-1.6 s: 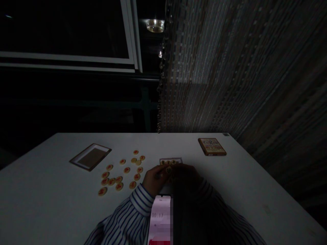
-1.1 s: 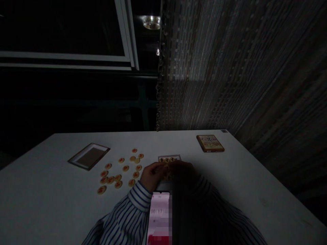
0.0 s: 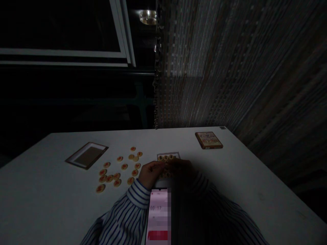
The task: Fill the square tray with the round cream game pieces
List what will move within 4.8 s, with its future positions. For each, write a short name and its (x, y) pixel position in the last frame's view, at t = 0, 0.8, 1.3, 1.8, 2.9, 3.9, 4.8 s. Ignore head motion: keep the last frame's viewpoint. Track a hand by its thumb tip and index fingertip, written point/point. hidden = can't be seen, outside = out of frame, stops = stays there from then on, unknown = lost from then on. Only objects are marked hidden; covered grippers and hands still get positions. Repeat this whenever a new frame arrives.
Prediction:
round cream game piece: (167, 164) (164, 163) (165, 162) (166, 162) (167, 162) (166, 161) (177, 155)
right hand: (168, 167)/(166, 165) (169, 167)/(166, 164) (169, 166)/(166, 162) (169, 166)/(166, 163) (168, 169)/(165, 164) (167, 169)/(164, 165) (179, 159)/(177, 153)

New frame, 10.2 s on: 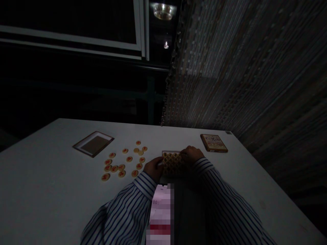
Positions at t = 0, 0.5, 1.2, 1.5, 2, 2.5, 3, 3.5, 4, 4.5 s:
left hand: (162, 165)/(165, 158) (162, 165)/(165, 158) (162, 165)/(165, 158) (162, 165)/(165, 158) (162, 165)/(165, 158) (162, 165)/(165, 158) (163, 165)/(165, 158) (163, 165)/(165, 158) (163, 166)/(164, 159) (162, 178)/(164, 165)
right hand: (183, 155)/(181, 154) (183, 155)/(181, 153) (183, 155)/(181, 154) (183, 156)/(181, 154) (182, 155)/(181, 154) (184, 161)/(183, 157) (184, 162)/(183, 158) (185, 168)/(184, 163) (187, 169)/(185, 161) (185, 178)/(182, 167)

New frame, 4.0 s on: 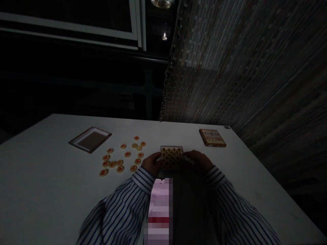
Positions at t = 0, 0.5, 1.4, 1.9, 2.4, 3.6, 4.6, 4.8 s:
left hand: (161, 161)/(162, 154) (161, 173)/(162, 160) (158, 168)/(159, 158) (158, 167)/(160, 157) (153, 163)/(152, 153) (138, 162)/(135, 156) (140, 164)/(136, 159) (140, 163)/(136, 159)
right hand: (186, 163)/(183, 156) (184, 172)/(180, 162) (183, 167)/(180, 160) (183, 166)/(180, 158) (188, 164)/(186, 155) (157, 154)/(155, 152) (152, 157)/(150, 157) (152, 157)/(150, 156)

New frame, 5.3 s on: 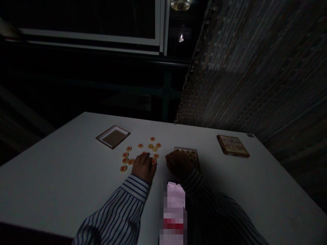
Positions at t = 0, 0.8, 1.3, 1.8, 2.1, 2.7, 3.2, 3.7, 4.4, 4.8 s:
round cream game piece with red mark: (154, 161) (159, 160) (172, 161) (184, 158) (188, 162) (188, 165) stops
left hand: (155, 163)/(153, 159) (160, 162)/(160, 156) (174, 164)/(172, 157) (185, 162)/(184, 154) (188, 164)/(187, 158) (189, 168)/(188, 161) (186, 164)/(188, 162) (188, 165)/(189, 163) (186, 162)/(185, 162) (186, 162)/(185, 162)
right hand: (169, 160)/(166, 159) (179, 158)/(175, 156) (196, 160)/(193, 158) (201, 161)/(196, 159) (197, 162)/(193, 161) (191, 165)/(189, 163) stops

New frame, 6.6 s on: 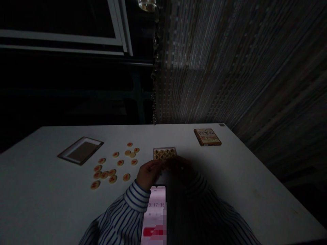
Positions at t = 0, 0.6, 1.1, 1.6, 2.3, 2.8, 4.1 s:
round cream game piece with red mark: (166, 163) (165, 165) (168, 162) (176, 160) hidden hidden hidden
left hand: (162, 163)/(163, 164) (163, 163)/(163, 164) (154, 160)/(155, 159) (153, 164)/(154, 160) (154, 167)/(155, 160) stops
right hand: (169, 165)/(166, 162) (167, 166)/(165, 163) (170, 165)/(167, 160) (178, 163)/(176, 157) (179, 165)/(176, 160) (179, 167)/(175, 163) (177, 169)/(176, 165)

